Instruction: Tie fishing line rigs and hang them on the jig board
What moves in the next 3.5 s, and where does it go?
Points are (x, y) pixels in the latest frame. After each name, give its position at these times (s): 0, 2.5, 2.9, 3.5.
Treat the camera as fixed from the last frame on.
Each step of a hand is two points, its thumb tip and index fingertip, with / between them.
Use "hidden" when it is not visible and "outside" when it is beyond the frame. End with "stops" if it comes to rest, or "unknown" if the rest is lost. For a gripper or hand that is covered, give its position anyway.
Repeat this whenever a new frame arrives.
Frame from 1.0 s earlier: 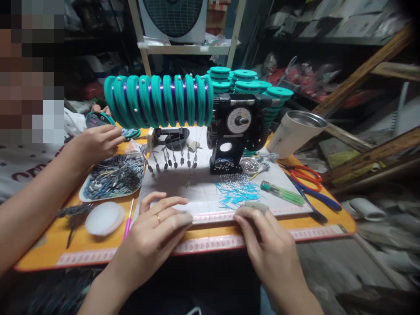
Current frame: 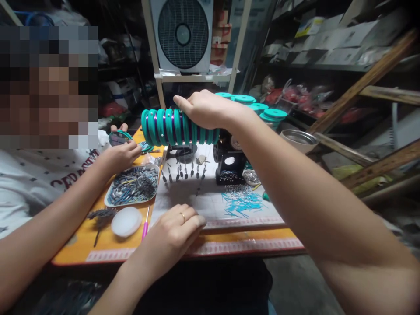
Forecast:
left hand: (200, 225)/(203, 226) (193, 224)/(202, 223) (190, 229)/(200, 225) (188, 230)/(196, 226)

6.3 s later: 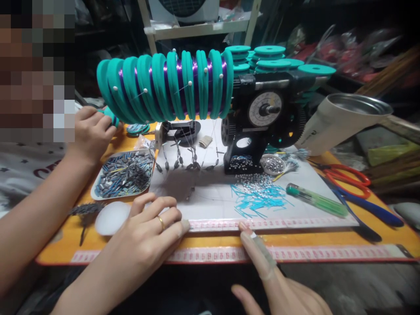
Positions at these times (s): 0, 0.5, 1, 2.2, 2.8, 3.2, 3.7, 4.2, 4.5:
purple fishing line rig: (213, 226) (215, 227) (208, 261) (202, 271) (195, 276) (186, 276) (195, 281) (199, 276) (199, 279)
left hand: (182, 230)/(189, 228) (184, 229)/(190, 231) (196, 261)/(205, 263) (193, 274)/(186, 276) (187, 282)/(178, 300) (184, 288)/(173, 310) (203, 290)/(196, 249) (196, 278)/(200, 281) (198, 281)/(198, 288)

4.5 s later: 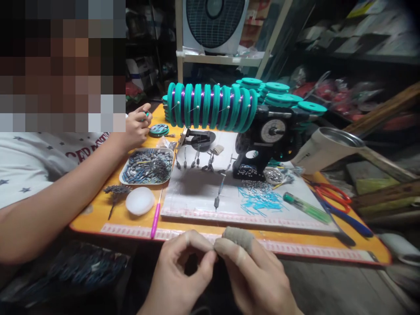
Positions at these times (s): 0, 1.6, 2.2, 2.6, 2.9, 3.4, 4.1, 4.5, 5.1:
purple fishing line rig: (215, 249) hidden (225, 244) (215, 240) (222, 239) (223, 246) (229, 252) (233, 256) (233, 259)
right hand: (229, 253)/(213, 243) (281, 300)/(305, 283) (242, 252)/(226, 240) (231, 243)/(213, 243) (224, 220)/(213, 223) (228, 267)/(224, 267) (236, 244)/(218, 244) (241, 236)/(228, 228) (234, 274)/(231, 277)

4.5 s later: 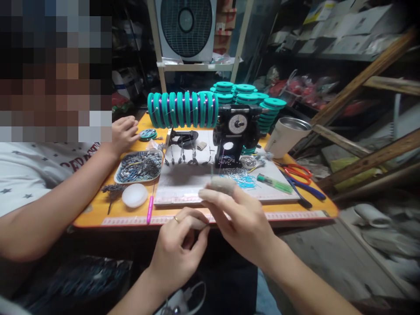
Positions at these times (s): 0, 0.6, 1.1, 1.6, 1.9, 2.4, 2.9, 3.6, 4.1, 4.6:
purple fishing line rig: (209, 219) (212, 225) (222, 224) (229, 227) (232, 225) (223, 225) (233, 228) (241, 227) (234, 231) (214, 224)
left hand: (205, 228)/(205, 232) (213, 228)/(207, 237) (219, 231)/(220, 233) (227, 231)/(227, 236) (234, 232)/(233, 238) (216, 237)/(220, 235) (233, 231)/(231, 242) (240, 234)/(242, 244) (225, 238)/(233, 240) (207, 233)/(217, 230)
right hand: (212, 202)/(203, 197) (213, 234)/(212, 238) (241, 235)/(227, 230) (249, 245)/(238, 238) (257, 250)/(242, 242) (248, 243)/(232, 240) (262, 246)/(246, 241) (270, 254)/(254, 245) (261, 261)/(244, 250) (225, 231)/(211, 233)

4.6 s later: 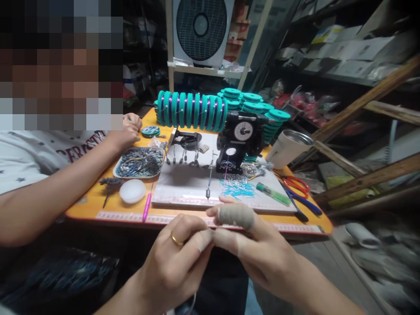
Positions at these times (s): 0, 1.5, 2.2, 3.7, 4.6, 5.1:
left hand: (205, 237)/(217, 235) (209, 231)/(207, 239) (211, 234)/(201, 244) (208, 240)/(208, 246) (210, 238)/(202, 248) (205, 240)/(212, 242)

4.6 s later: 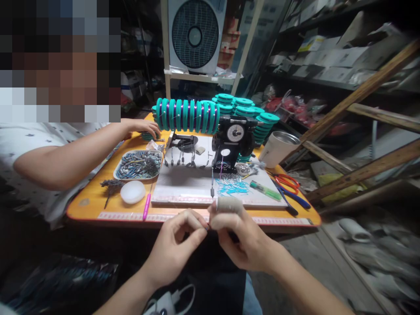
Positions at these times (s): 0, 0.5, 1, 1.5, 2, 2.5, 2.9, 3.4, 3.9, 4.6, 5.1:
purple fishing line rig: (210, 222) (212, 222) (209, 228) (214, 221) (208, 226) (210, 224) (201, 220) (199, 219) (202, 220) (201, 213) (198, 212)
left hand: (207, 230)/(200, 239) (202, 232)/(209, 233) (207, 228)/(197, 240) (205, 235)/(214, 236) (207, 227)/(198, 240) (201, 231)/(209, 232) (191, 227)/(198, 229) (200, 223)/(197, 232) (198, 207)/(202, 210) (200, 218)/(204, 216) (197, 216)/(198, 201)
right hand: (218, 225)/(208, 225) (211, 213)/(205, 219) (208, 240)/(209, 239) (207, 206)/(203, 211) (206, 240)/(205, 232) (205, 208)/(201, 214) (208, 220)/(200, 215) (206, 224)/(202, 224) (212, 219)/(207, 218) (208, 212)/(205, 212) (205, 213)/(201, 213)

